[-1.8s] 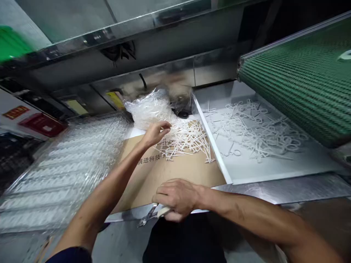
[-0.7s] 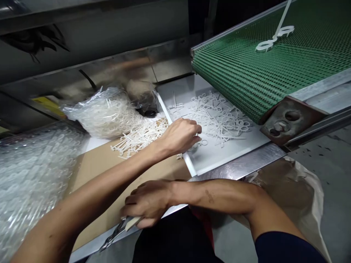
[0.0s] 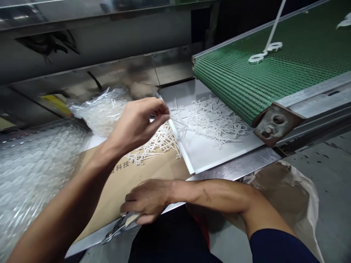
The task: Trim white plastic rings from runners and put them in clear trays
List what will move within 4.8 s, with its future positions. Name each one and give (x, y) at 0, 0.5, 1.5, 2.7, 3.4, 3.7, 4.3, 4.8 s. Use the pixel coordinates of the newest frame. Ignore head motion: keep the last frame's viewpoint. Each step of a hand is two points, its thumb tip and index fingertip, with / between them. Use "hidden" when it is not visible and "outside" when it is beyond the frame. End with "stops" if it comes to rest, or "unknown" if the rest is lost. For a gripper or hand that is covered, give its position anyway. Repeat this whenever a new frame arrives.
cutting pliers with beige handles: (121, 225) (129, 228) (127, 189) (130, 186) (133, 186) (133, 186) (136, 184) (131, 176)
white plastic ring: (172, 117) (124, 182) (110, 183) (110, 188) (112, 188) (112, 188) (114, 187) (116, 190)
white plastic runner: (180, 126) (132, 171) (120, 170) (119, 173) (121, 173) (121, 174) (126, 173) hidden
left hand: (170, 116)/(169, 119) (123, 167)/(125, 168) (110, 187)/(107, 184) (113, 190)/(104, 186) (115, 190)/(106, 186) (115, 191)/(106, 186) (117, 191)/(108, 186) (120, 194)/(110, 187)
right hand: (133, 219)/(125, 211) (139, 225)/(130, 219) (128, 196)/(125, 197) (128, 191)/(135, 199) (129, 190)/(138, 197) (130, 190)/(137, 197) (132, 188)/(141, 197) (127, 185)/(132, 189)

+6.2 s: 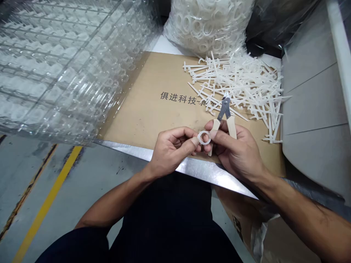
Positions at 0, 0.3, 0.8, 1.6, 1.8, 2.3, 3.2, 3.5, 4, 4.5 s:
cutting pliers with beige handles: (224, 114) (226, 113) (231, 114) (236, 113) (235, 114) (233, 115) stops
left hand: (203, 138)/(202, 143) (202, 139)/(203, 144) (201, 146)/(202, 149) (204, 147)/(202, 137) (204, 146)/(200, 138) (208, 146)/(200, 140) (203, 143)/(200, 137) (202, 143)/(200, 137) (201, 145)/(199, 140) (200, 142)/(198, 138)
right hand: (207, 132)/(208, 129) (206, 133)/(207, 127) (205, 134)/(208, 126) (211, 134)/(209, 127) (211, 135)/(210, 128) (204, 142)/(207, 128) (202, 144)/(207, 128) (206, 141)/(207, 128) (208, 141)/(206, 130) (204, 138)/(205, 132)

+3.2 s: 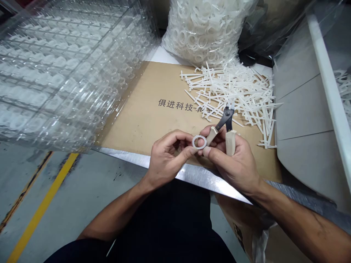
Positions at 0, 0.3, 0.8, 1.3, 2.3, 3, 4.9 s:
white plastic ring: (199, 142) (199, 142) (198, 144) (197, 143) (196, 144) (194, 145) outside
left hand: (199, 150)/(196, 143) (198, 149)/(196, 144) (197, 151)/(195, 146) (196, 148)/(194, 145) (197, 150)/(195, 139) (197, 154)/(197, 138) (54, 10)/(51, 8)

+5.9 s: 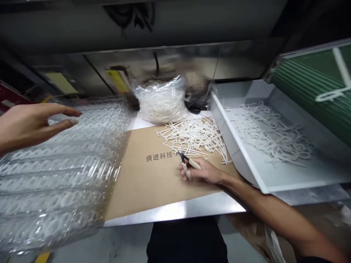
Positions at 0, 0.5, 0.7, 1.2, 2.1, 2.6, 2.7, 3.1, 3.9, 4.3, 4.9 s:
cutting pliers with beige handles: (186, 162) (175, 178) (175, 178) (175, 181) (174, 179) (173, 180) (174, 180) (174, 188) (176, 205) (181, 196) (182, 183)
white plastic ring: hidden hidden hidden hidden (258, 121) (271, 101) (272, 102) (271, 103) (152, 169) (155, 178) (161, 177)
white plastic runner: hidden hidden hidden hidden hidden (264, 116) (263, 117) (261, 117) (162, 174) (165, 179) (171, 167)
right hand: (185, 172)/(181, 169) (186, 181)/(178, 174) stops

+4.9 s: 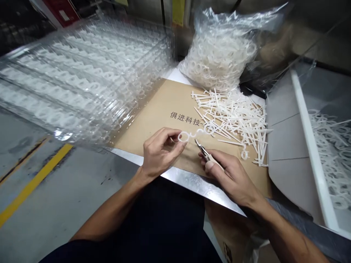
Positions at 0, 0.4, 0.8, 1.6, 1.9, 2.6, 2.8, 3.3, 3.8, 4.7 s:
cutting pliers with beige handles: (206, 155) (205, 154) (205, 154) (205, 154) (205, 154) (205, 154) (206, 154) (206, 153) (213, 139) (216, 138)
white plastic ring: (184, 137) (186, 139) (187, 140) (188, 141) (189, 141) (190, 142) (190, 142) (190, 143) (195, 149) (199, 154)
white plastic runner: (201, 131) (203, 132) (204, 134) (204, 135) (205, 136) (206, 137) (206, 137) (207, 140) hidden hidden
left hand: (185, 142)/(183, 136) (187, 144)/(185, 138) (188, 144)/(186, 138) (189, 145)/(187, 140) (190, 146)/(187, 141) (191, 146)/(187, 141) (191, 146)/(187, 141) (191, 147)/(189, 142) (195, 154)/(195, 148) (198, 159)/(199, 153)
right hand: (206, 161)/(199, 161) (205, 159)/(201, 163) (205, 160)/(202, 164) (205, 159)/(202, 165) (204, 158)/(202, 165) (204, 159)/(202, 165) (204, 159)/(204, 166) (206, 160)/(203, 169) (203, 152)/(202, 151) (200, 154)/(203, 150)

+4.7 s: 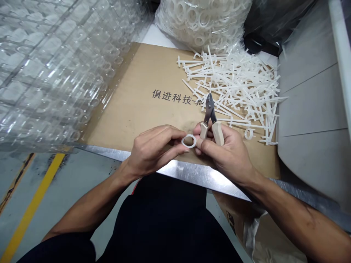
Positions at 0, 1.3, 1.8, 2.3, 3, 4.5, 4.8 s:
cutting pliers with beige handles: (210, 117) (206, 119) (206, 120) (211, 118) (213, 121) (216, 121) (222, 118)
white plastic ring: (189, 141) (189, 142) (189, 144) (191, 148) (191, 145) (185, 137) (179, 129)
left hand: (189, 147)/(189, 140) (188, 148)/(188, 141) (189, 151)/(191, 143) (192, 156)/(192, 145) (191, 153)/(193, 142) (188, 144)/(182, 137) (180, 131)/(176, 127)
right hand: (190, 141)/(194, 134) (191, 141)/(193, 136) (196, 142)/(193, 137) (196, 138)/(195, 134) (194, 140)/(196, 136) (198, 142)/(197, 135) (204, 138)/(202, 130)

